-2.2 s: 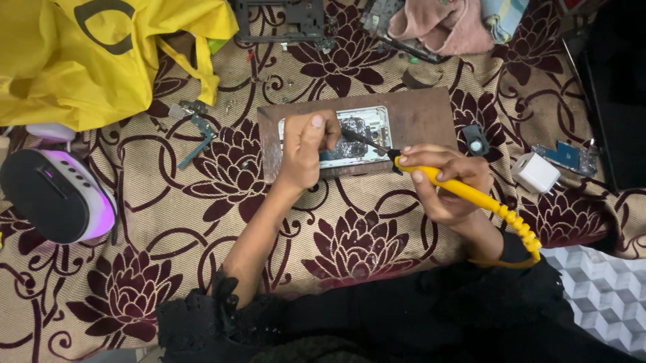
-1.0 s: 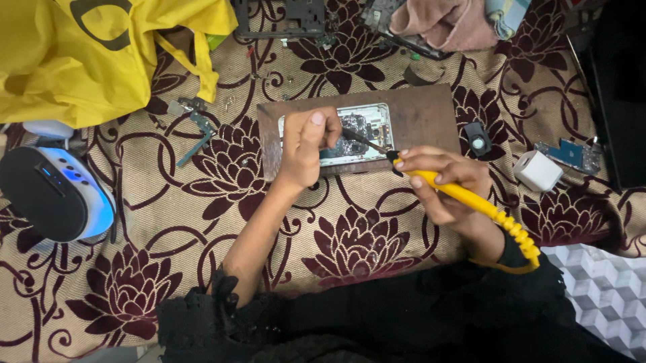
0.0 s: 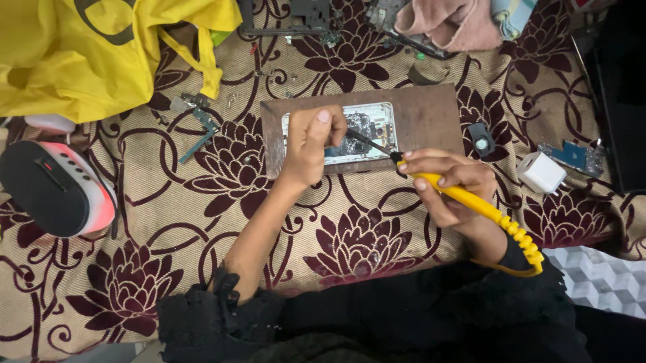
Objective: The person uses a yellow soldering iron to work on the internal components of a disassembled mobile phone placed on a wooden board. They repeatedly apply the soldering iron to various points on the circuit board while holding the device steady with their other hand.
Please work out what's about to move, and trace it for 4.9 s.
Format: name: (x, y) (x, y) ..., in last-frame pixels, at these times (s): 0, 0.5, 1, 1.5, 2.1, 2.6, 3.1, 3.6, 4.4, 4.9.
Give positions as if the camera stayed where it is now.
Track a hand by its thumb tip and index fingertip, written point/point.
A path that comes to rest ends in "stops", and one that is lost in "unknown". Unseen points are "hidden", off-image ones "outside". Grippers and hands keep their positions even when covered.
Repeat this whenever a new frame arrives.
yellow soldering iron: (440, 184) (437, 190) (441, 167) (438, 174) (440, 174) (444, 164) (443, 167) (444, 169) (441, 172) (439, 170)
right hand: (420, 175)/(442, 177) (417, 183)/(441, 191) (422, 163)/(449, 160) (421, 168)/(446, 166) (422, 165)/(449, 166) (424, 159)/(456, 160) (425, 160)/(456, 157) (426, 162)/(456, 159) (423, 164)/(450, 163) (422, 162)/(447, 163)

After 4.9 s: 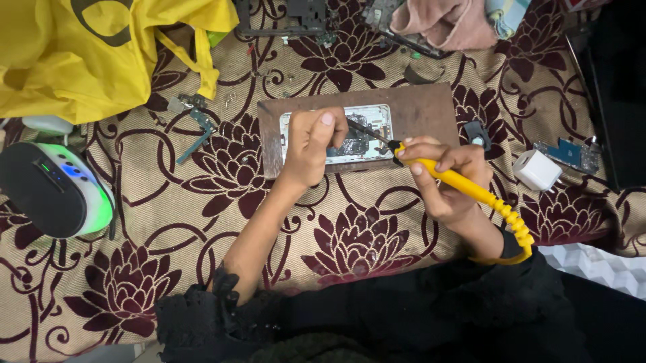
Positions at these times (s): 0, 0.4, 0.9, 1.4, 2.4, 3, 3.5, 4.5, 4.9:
yellow soldering iron: (436, 168) (439, 166) (434, 168) (432, 170) (434, 171) (436, 171) (433, 173) (435, 179) (444, 182)
right hand: (419, 161)/(444, 162) (421, 159)/(447, 156) (415, 162)/(441, 161) (413, 162)/(435, 161) (419, 164)/(440, 163) (420, 164)/(441, 164) (420, 164)/(439, 166) (421, 173)/(437, 173) (428, 173)/(446, 175)

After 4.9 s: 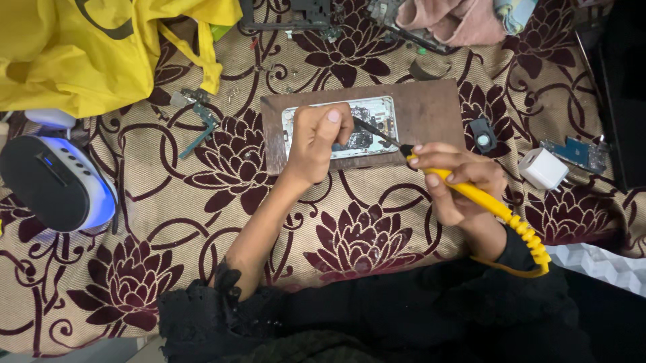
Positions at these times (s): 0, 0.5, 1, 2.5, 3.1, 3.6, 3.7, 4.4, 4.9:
yellow soldering iron: (449, 178) (445, 179) (441, 179) (458, 167) (453, 168) (454, 171) (455, 168) (452, 168) (460, 163)
left hand: (335, 111)/(344, 140) (331, 111)/(344, 140) (333, 110)/(342, 137) (329, 117)/(340, 143) (330, 115)/(339, 140) (329, 116)/(339, 141) (330, 115)/(339, 141) (317, 112)/(333, 139) (318, 114)/(332, 139)
right hand: (434, 169)/(452, 172) (433, 168)/(454, 170) (426, 171)/(446, 172) (448, 156)/(472, 155) (441, 161)/(463, 158) (442, 162)/(465, 159) (445, 159)/(470, 155) (439, 158)/(461, 158) (447, 143)/(476, 147)

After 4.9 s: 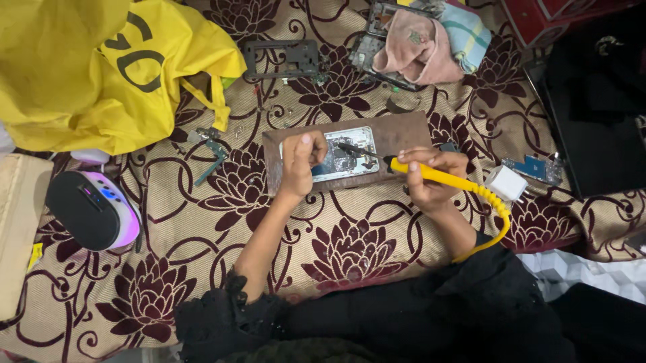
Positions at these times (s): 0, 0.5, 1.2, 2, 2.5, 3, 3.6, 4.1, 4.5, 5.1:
left hand: (306, 136)/(320, 159) (304, 138)/(320, 160) (311, 139)/(323, 161) (312, 137)/(325, 160) (306, 138)/(321, 158) (292, 131)/(317, 154) (294, 134)/(315, 150) (302, 139)/(318, 158) (308, 140)/(321, 158) (307, 135)/(320, 156)
right hand: (414, 157)/(436, 158) (413, 155)/(437, 157) (417, 148)/(444, 150) (418, 158)/(441, 162) (419, 162)/(440, 164) (418, 163)/(443, 167) (417, 165)/(442, 169) (413, 166)/(440, 169) (407, 168)/(430, 169) (405, 167)/(431, 163)

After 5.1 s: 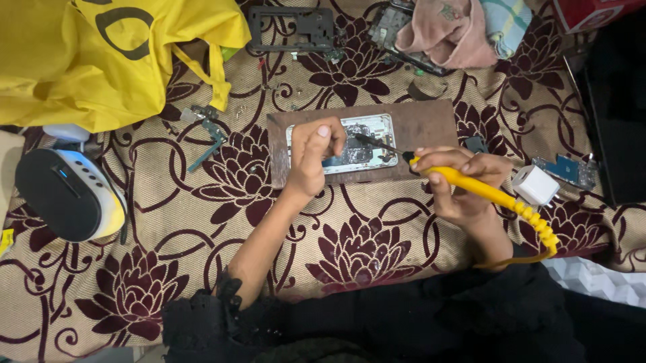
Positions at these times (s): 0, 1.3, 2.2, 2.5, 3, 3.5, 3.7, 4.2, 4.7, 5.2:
yellow soldering iron: (447, 174) (449, 182) (449, 182) (443, 188) (450, 184) (450, 182) (456, 183) (453, 184) (457, 174) (456, 178)
right hand: (433, 169)/(464, 168) (433, 180)/(461, 175) (437, 177)/(462, 175) (432, 185)/(454, 181) (437, 178)/(462, 180) (440, 172)/(462, 175) (447, 176)/(473, 178) (443, 178)/(466, 178) (451, 164)/(473, 168) (447, 170)/(471, 171)

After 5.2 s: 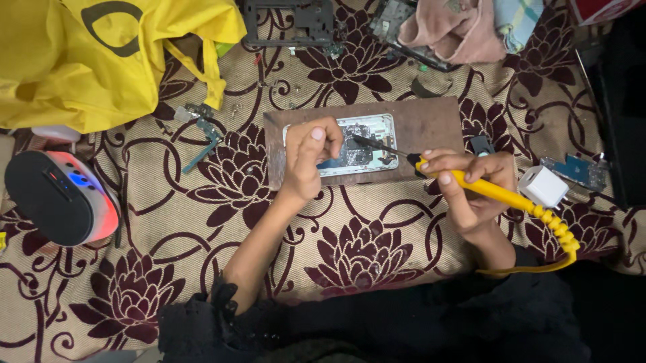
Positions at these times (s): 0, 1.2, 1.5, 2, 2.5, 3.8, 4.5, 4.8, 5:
yellow soldering iron: (457, 178) (454, 177) (454, 177) (454, 177) (459, 178) (455, 181) (446, 185) stops
right hand: (447, 169)/(473, 171) (446, 169)/(468, 170) (444, 167)/(466, 168) (444, 168)/(469, 170) (450, 169)/(476, 172) (443, 172)/(469, 173) (433, 187)/(450, 183) (433, 185)/(454, 179) (432, 186)/(457, 181)

